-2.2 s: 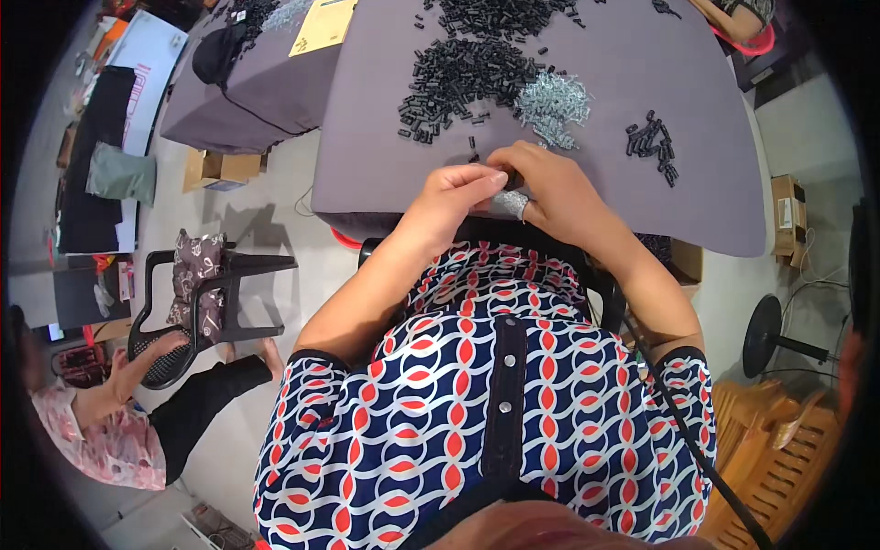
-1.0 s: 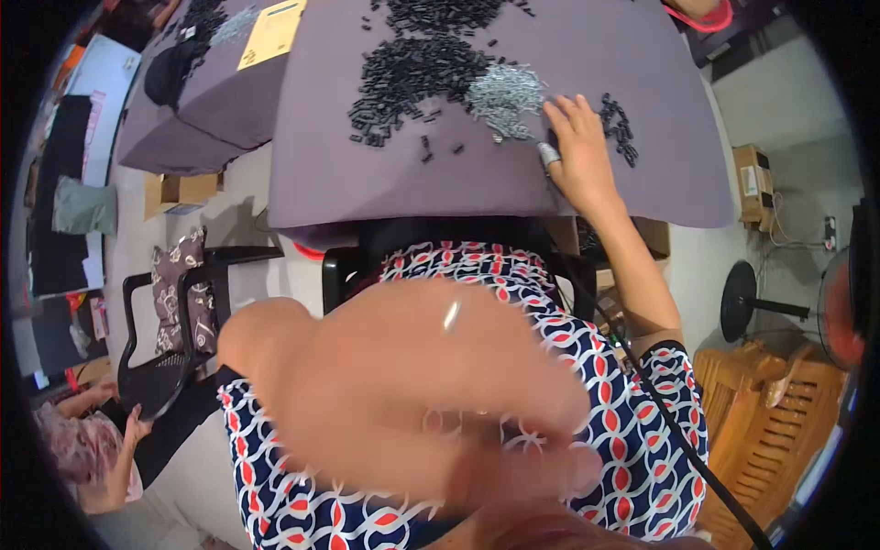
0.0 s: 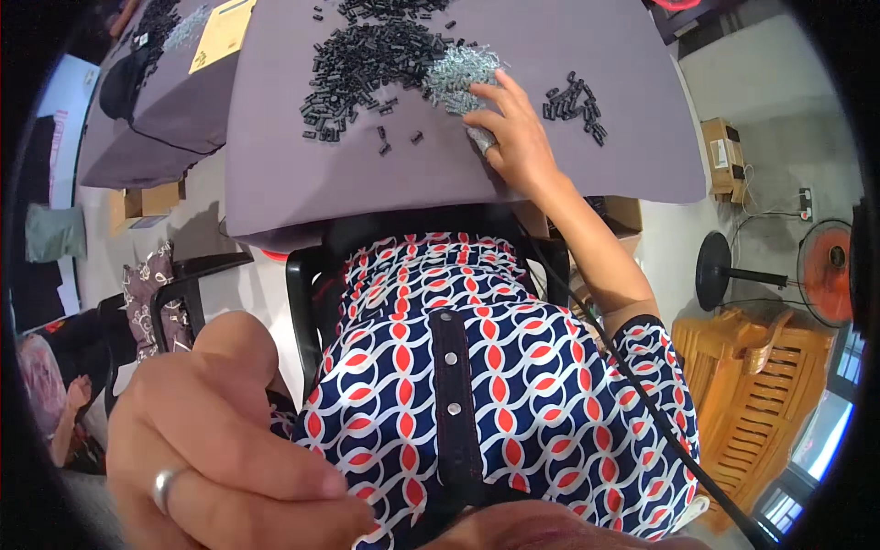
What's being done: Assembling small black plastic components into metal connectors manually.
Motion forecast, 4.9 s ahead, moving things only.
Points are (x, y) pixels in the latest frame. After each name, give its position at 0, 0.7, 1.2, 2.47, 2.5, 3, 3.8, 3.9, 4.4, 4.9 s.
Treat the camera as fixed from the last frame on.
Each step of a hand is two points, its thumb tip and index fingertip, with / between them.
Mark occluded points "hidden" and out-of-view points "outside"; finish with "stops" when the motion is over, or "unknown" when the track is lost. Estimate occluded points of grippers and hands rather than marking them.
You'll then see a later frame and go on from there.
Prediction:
bunch of small black plastic parts: (325, 118) (325, 118) (325, 118) (325, 118) (325, 118) (325, 118) (339, 112) (349, 111) (384, 121) (389, 126)
left hand: outside (387, 148)/(393, 134) (383, 154)/(371, 147) (382, 160)/(387, 140) (382, 158)/(388, 140) (369, 128)/(362, 123) (324, 103)/(311, 94) (339, 103)/(326, 92) (369, 106)/(363, 91) (340, 147)/(334, 133)
right hand: (491, 139)/(473, 121) (483, 147)/(443, 122) (497, 155)/(476, 127) (472, 133)/(464, 121) (470, 134)/(462, 122) (476, 145)/(466, 129) (471, 147)/(460, 133) (472, 148)/(460, 135) (465, 151)/(455, 136) (484, 130)/(473, 117)

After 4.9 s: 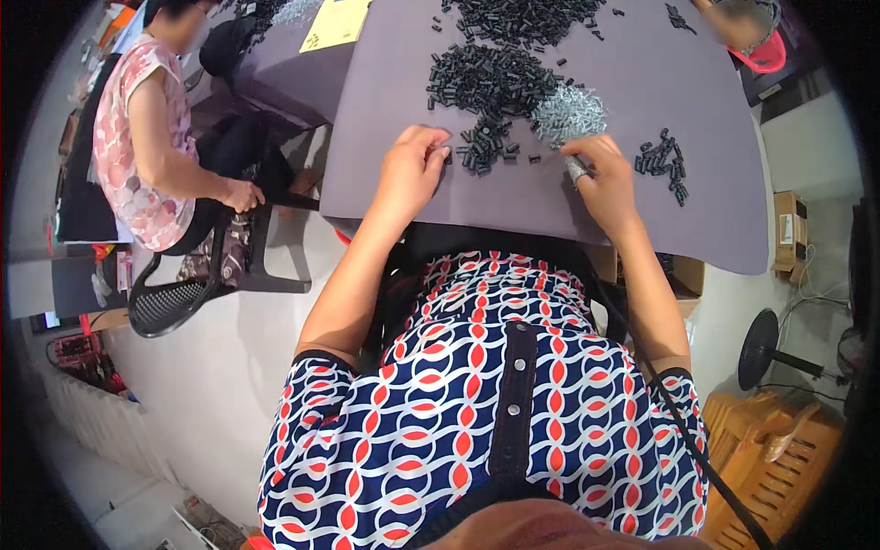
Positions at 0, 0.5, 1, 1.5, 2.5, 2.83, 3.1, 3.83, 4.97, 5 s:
small black plastic sleeve: (447, 153) (454, 168) (513, 188) (522, 214) (524, 221) (506, 181) (499, 165) (508, 171) (531, 201) (533, 202)
small metal connector pin: hidden hidden (522, 189) hidden hidden (509, 185) (501, 168) (513, 172) hidden hidden
left hand: (446, 150)/(444, 137) (456, 176)/(449, 165) (516, 198)/(513, 163) (521, 223)/(534, 172) (521, 222)/(528, 225) (501, 183)/(504, 184) (491, 171)/(495, 169) (502, 175)/(506, 173) (531, 203)/(532, 204) (530, 206)/(532, 207)
right hand: (575, 166)/(567, 151) (561, 193)/(546, 172) (541, 198)/(529, 180) (537, 219)/(528, 205) (543, 223)/(524, 211) (576, 157)/(563, 136) (568, 158)/(552, 137) (526, 163)/(523, 156) (558, 195)/(541, 186) (558, 197)/(540, 188)

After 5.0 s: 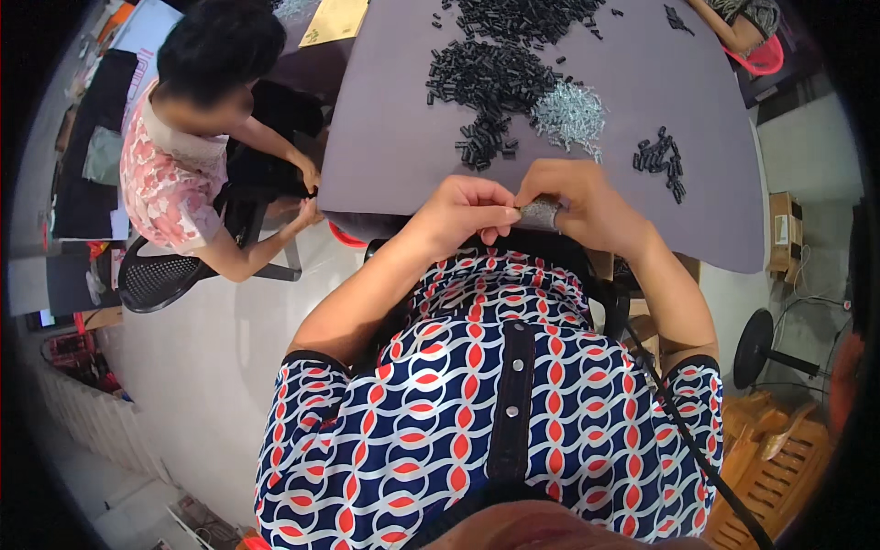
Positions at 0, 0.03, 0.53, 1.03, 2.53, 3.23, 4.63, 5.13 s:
small black plastic sleeve: (516, 209) (517, 210) (525, 210) (522, 226) hidden hidden hidden hidden
small black plastic sleeve: hidden hidden hidden hidden hidden (520, 160) (506, 221) (481, 185)
small metal connector pin: hidden hidden hidden hidden hidden (540, 162) hidden (484, 188)
left hand: (515, 211)/(516, 211) (514, 214)/(516, 214) (521, 213)/(522, 212) (508, 214)/(523, 219) (505, 146)/(507, 138) (516, 167)/(517, 158) (497, 218)/(506, 222) (473, 189)/(479, 193)
right hand: (543, 205)/(527, 195) (543, 207)/(526, 196) (536, 222)/(516, 177) (530, 234)/(511, 193) (585, 176)/(581, 157) (557, 174)/(549, 161) (531, 217)/(515, 205) (531, 121)/(517, 110)

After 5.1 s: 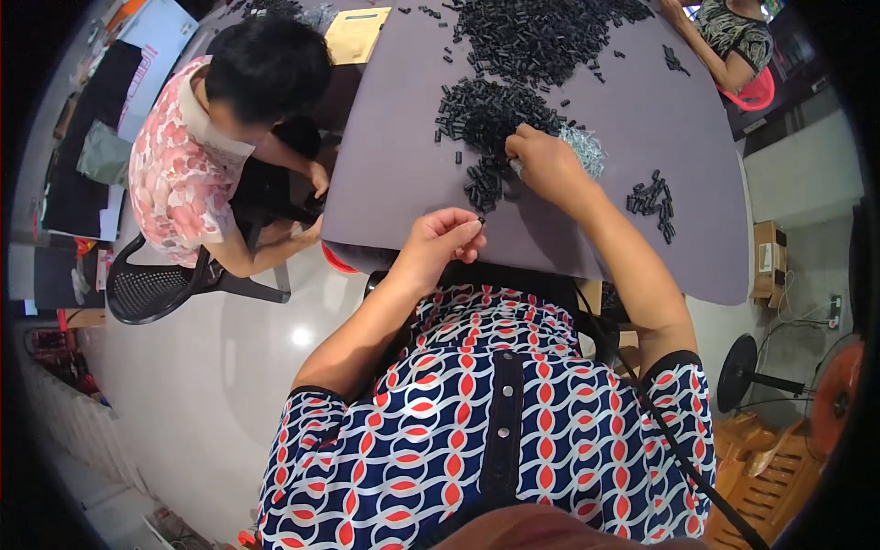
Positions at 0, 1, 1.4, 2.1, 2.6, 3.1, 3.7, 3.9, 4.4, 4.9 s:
small black plastic sleeve: (481, 220) (522, 234) (520, 241) (524, 230) (525, 249) hidden hidden hidden hidden hidden
small black plastic sleeve: hidden hidden hidden hidden hidden hidden (502, 197) (476, 214) stops
left hand: (474, 223)/(479, 227) (513, 238)/(519, 232) (514, 244)/(520, 244) (516, 230)/(521, 231) (514, 239)/(527, 243) (510, 231)/(512, 213) (494, 202)/(494, 194) (470, 219)/(468, 208) stops
right hand: (527, 163)/(516, 152) (546, 232)/(540, 226) (542, 243)/(533, 235) (543, 250)/(528, 199) (530, 263)/(523, 233) (578, 223)/(586, 191) (564, 225)/(566, 200) (567, 227)/(566, 200) (535, 232)/(538, 199) (539, 233)/(539, 200)

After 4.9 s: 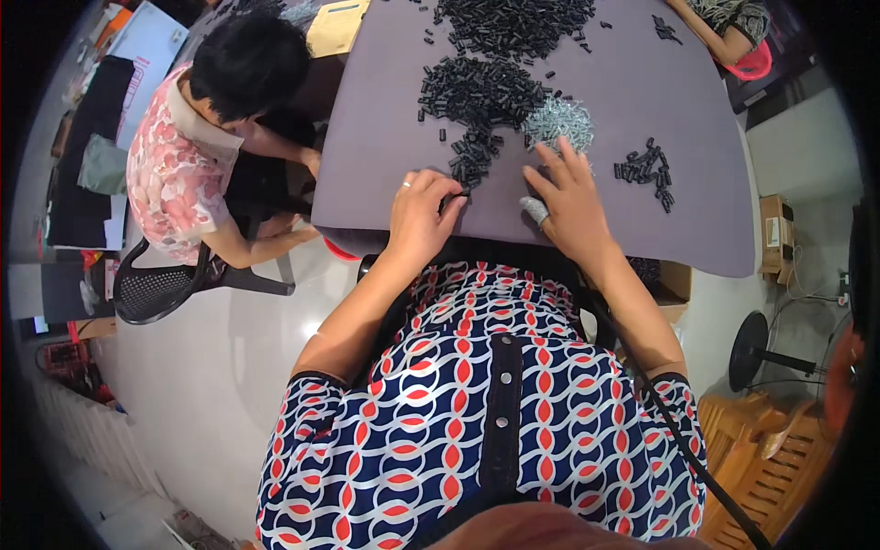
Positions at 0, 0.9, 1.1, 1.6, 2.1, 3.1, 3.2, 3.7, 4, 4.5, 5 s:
small black plastic sleeve: (463, 194) (446, 178) (446, 177) (474, 189) hidden hidden hidden hidden hidden hidden hidden
small metal connector pin: hidden hidden hidden hidden hidden hidden hidden hidden hidden (535, 189) (523, 204)
left hand: (460, 199)/(455, 190) (442, 183)/(437, 175) (443, 184)/(439, 176) (468, 197)/(465, 186) (492, 191)/(494, 177) (529, 163)/(529, 155) (530, 166)/(530, 158) (527, 155)/(516, 155) (499, 150)/(498, 137) (504, 199)/(508, 188) (504, 210)/(511, 200)
right hand: (531, 206)/(528, 172) (534, 190)/(525, 175) (533, 184)/(527, 172) (559, 179)/(547, 156) (551, 172)/(542, 156) (543, 173)/(544, 156) (542, 173)/(544, 155) (540, 173)/(538, 147) (562, 180)/(561, 153) (540, 198)/(540, 175) (534, 212)/(527, 188)

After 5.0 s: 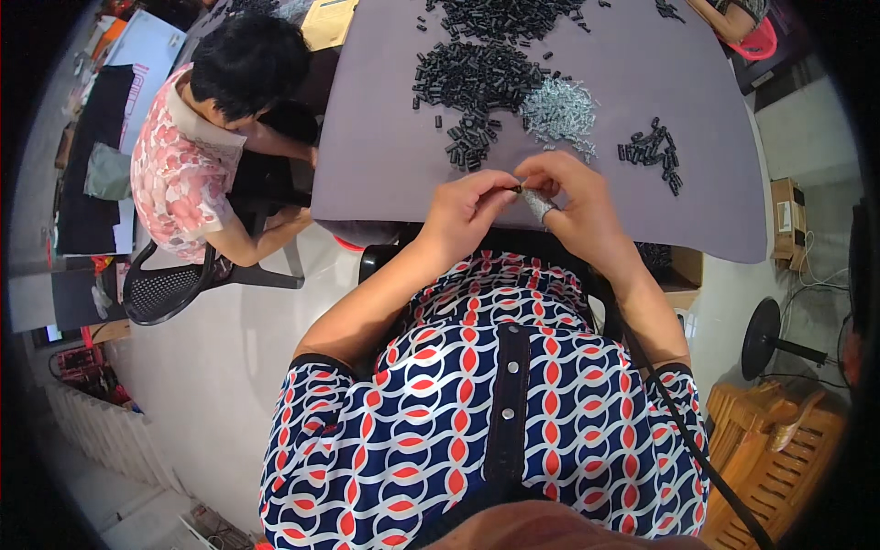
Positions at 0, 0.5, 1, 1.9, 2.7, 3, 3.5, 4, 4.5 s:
small black plastic sleeve: (516, 188) (510, 207) (488, 198) (466, 176) (449, 180) (450, 181) (450, 180) (471, 184) (502, 187)
small metal connector pin: (524, 188) (507, 196) (492, 202) (469, 179) (452, 183) (453, 183) (452, 183) (474, 186) hidden
left hand: (506, 195)/(513, 184) (502, 205)/(513, 211) (481, 204)/(490, 203) (459, 182)/(467, 179) (443, 184)/(452, 182) (442, 184)/(451, 183) (443, 185)/(452, 184) (461, 188)/(470, 183) (495, 190)/(503, 189)
right hand: (535, 196)/(527, 171) (522, 217)/(515, 203) (525, 163)/(514, 150) (519, 150)/(506, 129) (539, 158)/(520, 138) (535, 164)/(516, 148) (533, 153)/(512, 135) (520, 164)/(505, 154) (521, 187)/(510, 179)

